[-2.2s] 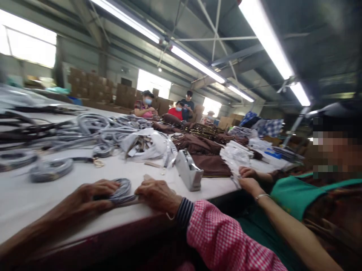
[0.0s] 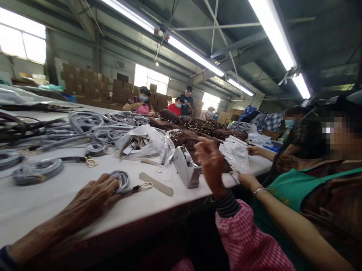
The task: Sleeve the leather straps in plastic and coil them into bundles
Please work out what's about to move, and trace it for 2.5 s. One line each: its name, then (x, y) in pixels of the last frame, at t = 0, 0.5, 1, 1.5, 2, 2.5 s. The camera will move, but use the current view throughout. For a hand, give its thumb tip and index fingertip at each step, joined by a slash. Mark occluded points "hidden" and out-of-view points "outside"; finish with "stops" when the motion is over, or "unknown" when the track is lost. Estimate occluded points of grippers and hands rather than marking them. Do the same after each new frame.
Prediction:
coiled strap in plastic sleeve: (119, 181) (131, 159) (128, 159) (131, 160) (135, 165) (133, 164)
small cardboard strip: (156, 184) (149, 180) (148, 179) (149, 180) (145, 179) (145, 178)
left hand: (118, 193)/(114, 195) (131, 156)/(129, 162) (125, 156)/(126, 159) (127, 157)/(131, 159) (130, 161)/(134, 161) (131, 162)/(134, 162)
right hand: (195, 149)/(194, 143) (156, 188)/(158, 186) (158, 187)/(158, 188) (160, 182)/(161, 185) (157, 180)/(152, 182) (149, 174)/(149, 170)

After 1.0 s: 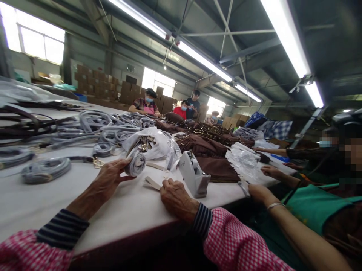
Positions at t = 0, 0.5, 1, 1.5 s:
coiled strap in plastic sleeve: (136, 163) (140, 164) (143, 169) (142, 169)
left hand: (134, 159)/(134, 162) (136, 160)/(139, 162) (139, 165)/(142, 165) (140, 166)/(143, 166)
right hand: (164, 194)/(164, 195) (166, 188)/(167, 191) (164, 186)/(160, 189) (157, 180)/(157, 175)

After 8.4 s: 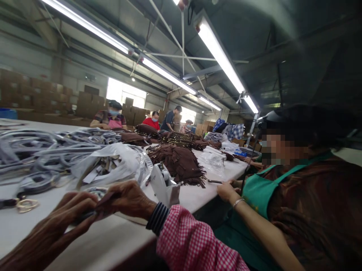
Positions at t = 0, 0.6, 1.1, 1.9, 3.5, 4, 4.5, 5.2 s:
coiled strap in plastic sleeve: (90, 207) (84, 215) (92, 214) (88, 219) hidden hidden (90, 218) (74, 214)
small cardboard strip: (103, 203) (91, 217) (94, 212) (93, 218) hidden hidden hidden (79, 213)
right hand: (93, 210)/(100, 207) (94, 207)/(89, 211) (100, 206)/(100, 208) (103, 208)/(98, 209) unknown

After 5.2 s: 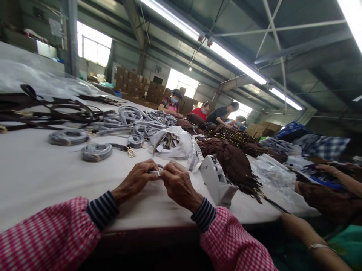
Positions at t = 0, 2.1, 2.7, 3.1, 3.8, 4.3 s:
coiled strap in plastic sleeve: (157, 172) (154, 161) (157, 161) (155, 160) (151, 160) (155, 166)
small cardboard strip: (159, 172) (157, 161) (159, 161) (158, 159) (153, 156) (156, 161)
left hand: (159, 175)/(160, 177) (156, 162)/(152, 165) (157, 162)/(156, 166) (156, 162)/(155, 165) (153, 157)/(150, 164) (154, 160)/(148, 167)
right hand: (162, 176)/(160, 180) (237, 196)/(239, 204) (160, 165)/(162, 172) (160, 161)/(163, 170) (155, 155)/(156, 167) (161, 168)/(162, 174)

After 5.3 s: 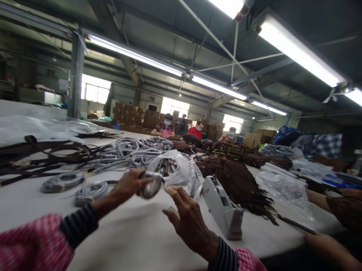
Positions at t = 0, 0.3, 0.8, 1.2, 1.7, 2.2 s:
coiled strap in plastic sleeve: (150, 184) (152, 130) hidden hidden hidden hidden
long strap in plastic sleeve: (192, 175) (192, 175) (196, 172) (195, 166) (175, 188) (168, 213)
left hand: (157, 170)/(148, 174) (163, 155)/(158, 153) (179, 202)/(183, 202) (172, 198)/(170, 199) (170, 199)/(171, 204) outside
right hand: (165, 212)/(163, 193) (180, 232)/(179, 228) (193, 191)/(191, 194) (197, 181)/(192, 183) outside outside

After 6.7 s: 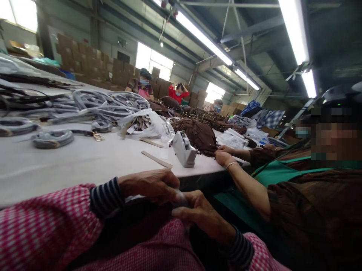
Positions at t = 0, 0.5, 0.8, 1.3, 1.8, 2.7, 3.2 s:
long strap in plastic sleeve: (179, 199) (179, 188) (168, 189) (171, 185) (170, 182) (164, 173) (155, 156)
left hand: (182, 200)/(167, 202) (151, 182)/(142, 186) (152, 183)/(140, 187) (167, 181)/(152, 186) (159, 187)/(154, 191) (157, 185)/(156, 194) (147, 175)/(152, 179)
right hand: (177, 211)/(177, 212) (201, 200)/(203, 208) (177, 189)/(180, 203) (174, 181)/(175, 194) (181, 178)/(189, 188) (175, 163)/(168, 158) (162, 153)/(158, 157)

